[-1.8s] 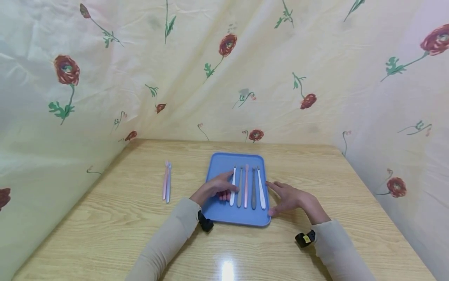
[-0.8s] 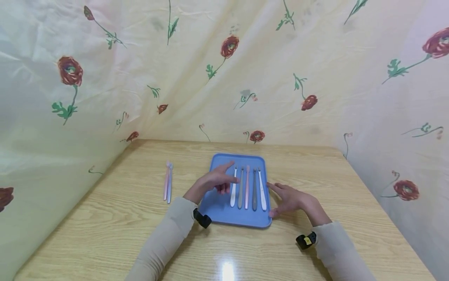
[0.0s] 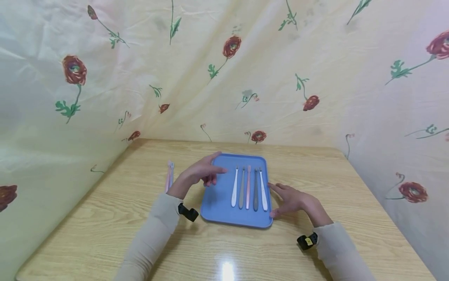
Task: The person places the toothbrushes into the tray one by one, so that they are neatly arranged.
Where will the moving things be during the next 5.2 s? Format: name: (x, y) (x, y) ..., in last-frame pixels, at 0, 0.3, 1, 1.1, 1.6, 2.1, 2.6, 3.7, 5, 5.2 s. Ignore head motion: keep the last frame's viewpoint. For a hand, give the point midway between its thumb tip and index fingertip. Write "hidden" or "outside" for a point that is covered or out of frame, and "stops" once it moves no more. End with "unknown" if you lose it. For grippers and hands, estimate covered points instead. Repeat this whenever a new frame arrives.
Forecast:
left hand: (231, 160) (220, 158) (191, 157) (188, 157) (175, 163) (172, 168) (173, 174) (169, 175) stops

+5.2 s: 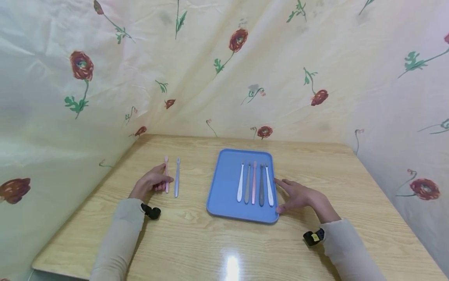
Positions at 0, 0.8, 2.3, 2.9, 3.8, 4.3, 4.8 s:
pink toothbrush: (167, 175) (168, 171) (198, 162) (211, 165) (231, 173) (233, 176) (234, 179)
left hand: (175, 171) (176, 165) (208, 158) (221, 161) (242, 169) (244, 173) (245, 176)

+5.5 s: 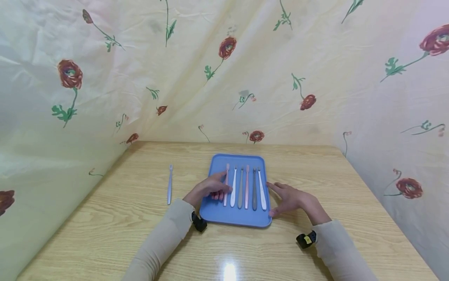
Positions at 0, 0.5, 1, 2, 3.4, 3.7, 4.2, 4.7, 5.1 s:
left hand: (236, 180) (236, 178) (233, 171) (203, 165) (176, 178) stops

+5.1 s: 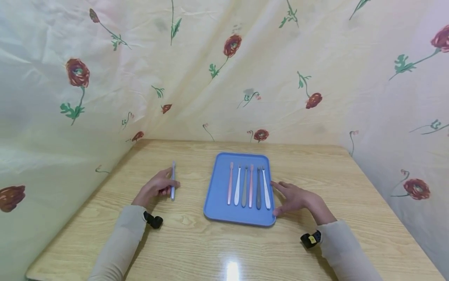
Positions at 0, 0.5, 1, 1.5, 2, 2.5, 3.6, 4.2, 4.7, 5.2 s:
light blue toothbrush: (173, 180) (172, 175) (181, 171) (193, 174) (205, 176) (216, 178) (221, 183) stops
left hand: (182, 175) (181, 169) (191, 166) (204, 168) (216, 171) (227, 174) (231, 178) (231, 178) (230, 176) (226, 168)

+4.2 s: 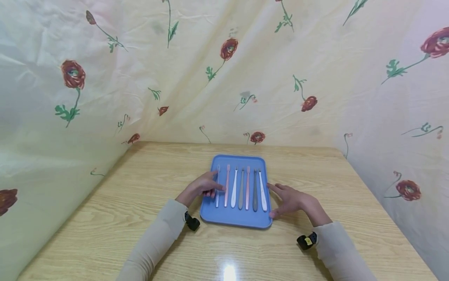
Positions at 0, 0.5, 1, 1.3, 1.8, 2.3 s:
left hand: (228, 180) (227, 178) (222, 170) (217, 164) (213, 159) (212, 157)

